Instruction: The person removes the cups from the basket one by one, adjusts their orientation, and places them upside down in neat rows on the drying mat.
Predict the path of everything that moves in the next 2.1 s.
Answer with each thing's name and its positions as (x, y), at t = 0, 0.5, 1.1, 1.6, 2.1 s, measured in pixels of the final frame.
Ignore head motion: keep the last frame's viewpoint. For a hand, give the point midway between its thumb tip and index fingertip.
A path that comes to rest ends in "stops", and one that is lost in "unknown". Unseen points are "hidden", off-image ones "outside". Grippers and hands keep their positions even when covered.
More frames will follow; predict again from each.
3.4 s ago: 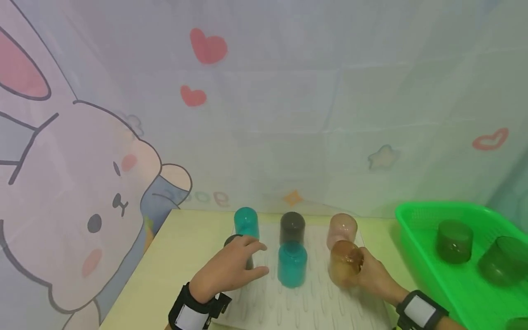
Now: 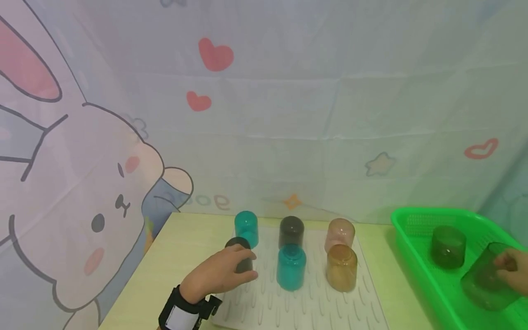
pink plastic cup: hidden (455, 249) (385, 243) (340, 243) (312, 248)
left hand: (265, 259) (272, 258) (285, 249) (295, 244) (301, 240)

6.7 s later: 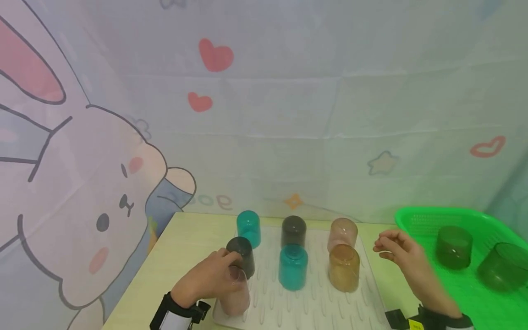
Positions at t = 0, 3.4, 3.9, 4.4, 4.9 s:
amber plastic cup: (454, 247) hidden hidden (450, 242) (452, 236)
left hand: (252, 265) (256, 250) (258, 250) (263, 253) (265, 255)

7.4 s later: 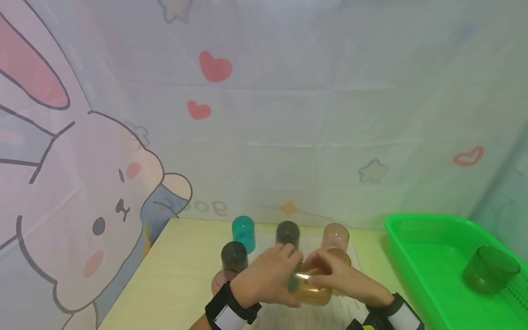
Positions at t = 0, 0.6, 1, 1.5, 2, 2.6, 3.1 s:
amber plastic cup: (308, 285) (298, 287) (291, 287) (289, 292) (286, 298) (284, 301) (284, 302)
left hand: (303, 277) (300, 278) (292, 281) (292, 285) (288, 292) stops
right hand: (309, 264) (324, 256) (357, 247) (372, 245) (377, 245) stops

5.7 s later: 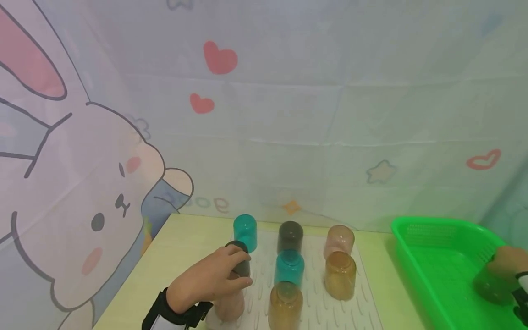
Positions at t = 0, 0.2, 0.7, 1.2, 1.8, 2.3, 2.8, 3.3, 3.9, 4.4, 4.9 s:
pink plastic cup: hidden hidden hidden (455, 239) (395, 246) (358, 244) (328, 245) (308, 247) (304, 252) stops
left hand: (261, 263) (261, 264) (264, 266) (272, 259) (285, 255) (288, 241) (297, 237) (296, 233) (293, 235) (294, 236) (296, 238)

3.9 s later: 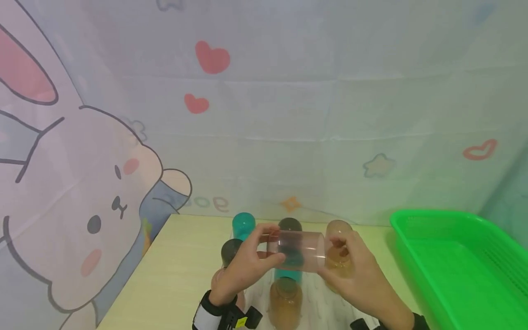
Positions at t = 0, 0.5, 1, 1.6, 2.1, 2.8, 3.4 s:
pink plastic cup: (296, 250) (297, 251) (299, 252) (314, 252) (336, 257) (358, 300) (350, 306)
left hand: (288, 233) (289, 234) (292, 236) (292, 236) (291, 244) (271, 258) (264, 268)
right hand: (322, 246) (306, 251) (301, 251) (321, 247) (345, 255) (357, 284) (352, 295)

